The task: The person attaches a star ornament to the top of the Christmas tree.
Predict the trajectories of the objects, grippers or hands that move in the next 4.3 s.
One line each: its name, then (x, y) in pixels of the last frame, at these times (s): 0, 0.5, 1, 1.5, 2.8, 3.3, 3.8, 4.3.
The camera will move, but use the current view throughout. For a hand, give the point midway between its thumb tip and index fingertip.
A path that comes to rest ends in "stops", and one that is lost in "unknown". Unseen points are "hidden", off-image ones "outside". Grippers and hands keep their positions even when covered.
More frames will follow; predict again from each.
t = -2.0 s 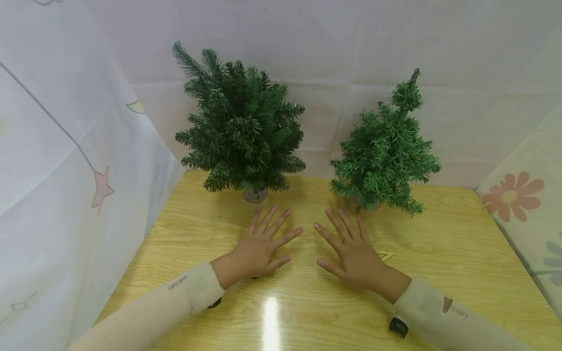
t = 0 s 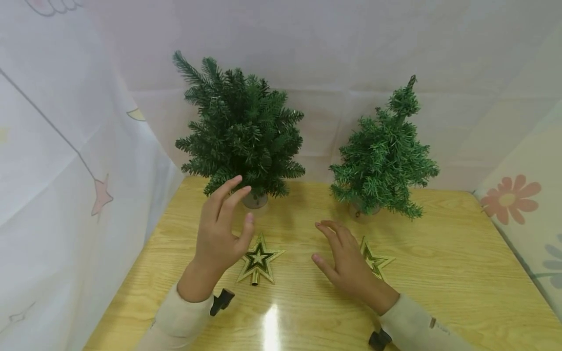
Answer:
left hand: (242, 200) (215, 190) (212, 182) (213, 183) (219, 183) stops
right hand: (308, 240) (309, 241) (306, 242) (302, 241) (294, 249) (286, 249) (271, 249) (258, 252)

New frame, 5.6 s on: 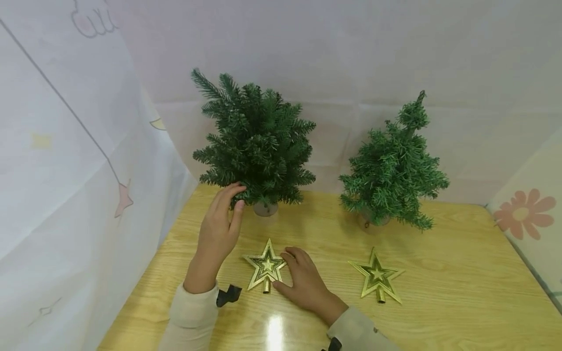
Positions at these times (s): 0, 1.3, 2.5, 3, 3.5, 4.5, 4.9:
gold star tree topper: (268, 265) (274, 257) (277, 259) (273, 263) (274, 261) (273, 257) (273, 256)

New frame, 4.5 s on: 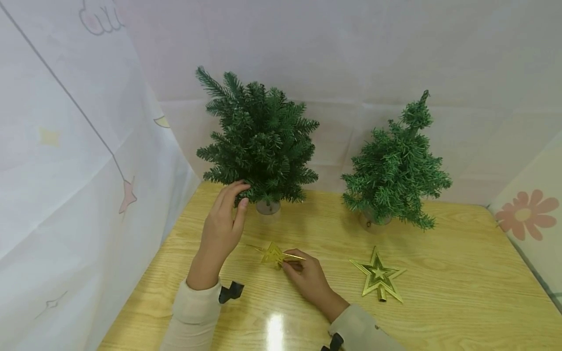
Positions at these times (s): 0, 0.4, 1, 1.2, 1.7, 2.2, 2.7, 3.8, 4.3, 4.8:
gold star tree topper: (275, 254) (275, 254) (276, 253) (278, 252) (281, 248) (284, 245) (287, 240) (299, 230) (306, 224) (312, 221)
right hand: (274, 259) (274, 260) (274, 260) (275, 260) (278, 256) (281, 254) (285, 247) (296, 240) (305, 236) (310, 233)

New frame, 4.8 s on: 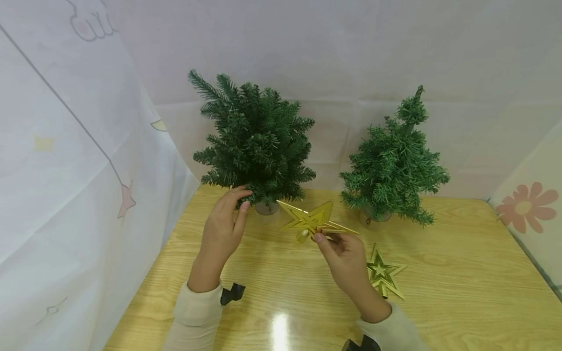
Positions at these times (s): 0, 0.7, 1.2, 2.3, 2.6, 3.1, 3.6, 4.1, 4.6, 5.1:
gold star tree topper: (310, 221) (317, 218) (317, 217) (315, 214) (315, 212) (317, 203) (317, 195) (314, 188) (310, 177) (309, 165)
right hand: (309, 233) (316, 229) (317, 228) (314, 228) (315, 225) (319, 219) (319, 213) (316, 206) (314, 195) (312, 184)

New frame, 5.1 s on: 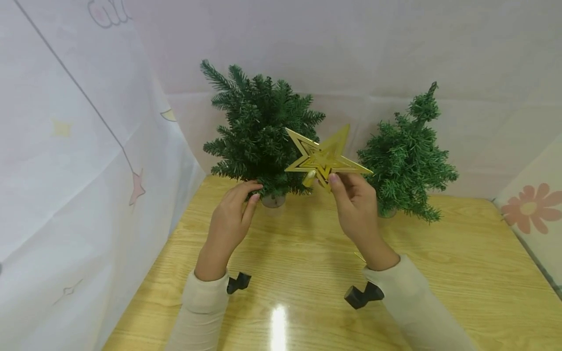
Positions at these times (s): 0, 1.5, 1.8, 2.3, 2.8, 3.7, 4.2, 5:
gold star tree topper: (321, 158) (314, 124) (313, 118) (312, 114) (311, 112) (302, 105) (295, 99) (273, 86)
right hand: (323, 177) (315, 141) (315, 134) (313, 129) (312, 127) (305, 119) (299, 116) (278, 99)

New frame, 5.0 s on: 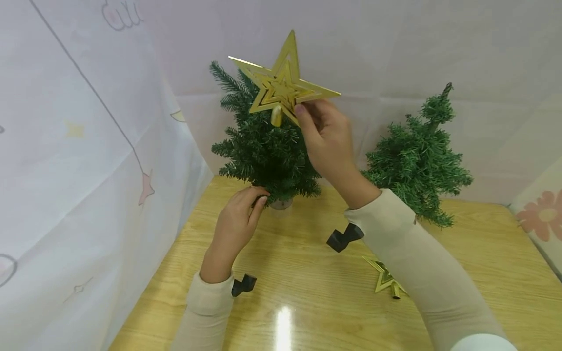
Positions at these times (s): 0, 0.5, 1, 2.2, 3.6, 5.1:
gold star tree topper: (283, 88) (278, 82) (277, 78) (267, 75) (260, 76) (262, 88)
right hand: (287, 101) (283, 97) (282, 93) (272, 89) (264, 89) (266, 103)

